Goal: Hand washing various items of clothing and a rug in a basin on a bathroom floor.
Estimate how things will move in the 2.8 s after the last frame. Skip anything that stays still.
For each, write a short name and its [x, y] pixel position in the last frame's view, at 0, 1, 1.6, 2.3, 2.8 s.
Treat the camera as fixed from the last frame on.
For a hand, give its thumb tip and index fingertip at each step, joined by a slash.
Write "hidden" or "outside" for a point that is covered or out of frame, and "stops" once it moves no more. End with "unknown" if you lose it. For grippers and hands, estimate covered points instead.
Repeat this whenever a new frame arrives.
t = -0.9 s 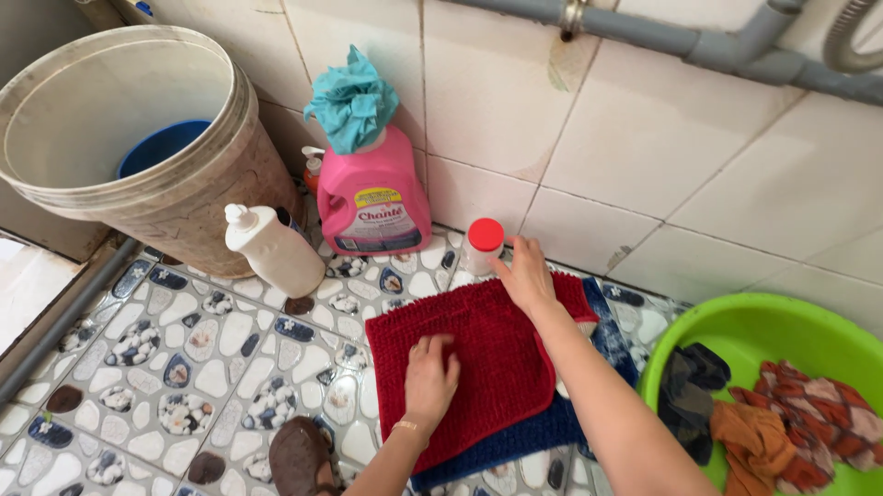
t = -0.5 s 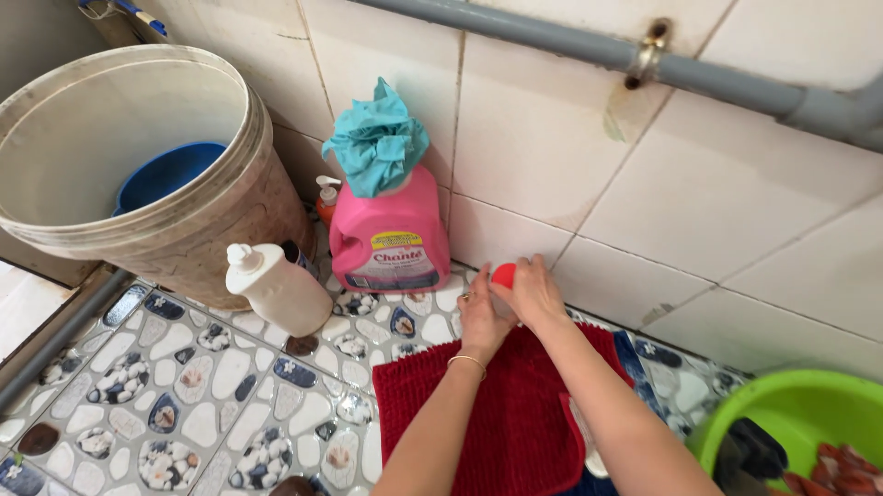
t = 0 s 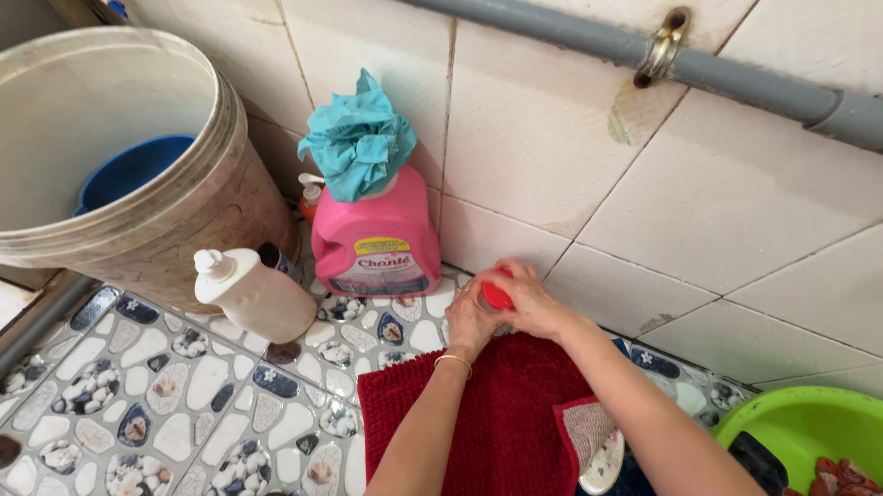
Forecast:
red jar lid: [497, 293] [497, 288] [523, 281] [562, 344] [562, 344]
white scrub brush: [602, 464] [602, 464] [602, 464] [596, 460] [581, 450]
left hand: [515, 315]/[491, 274] [516, 319]/[491, 271] [522, 316]/[493, 269] [484, 430]/[483, 387] [476, 403]/[466, 362]
right hand: [494, 319]/[480, 278] [492, 311]/[496, 270] [528, 308]/[510, 262] [566, 461]/[620, 414] [553, 458]/[598, 392]

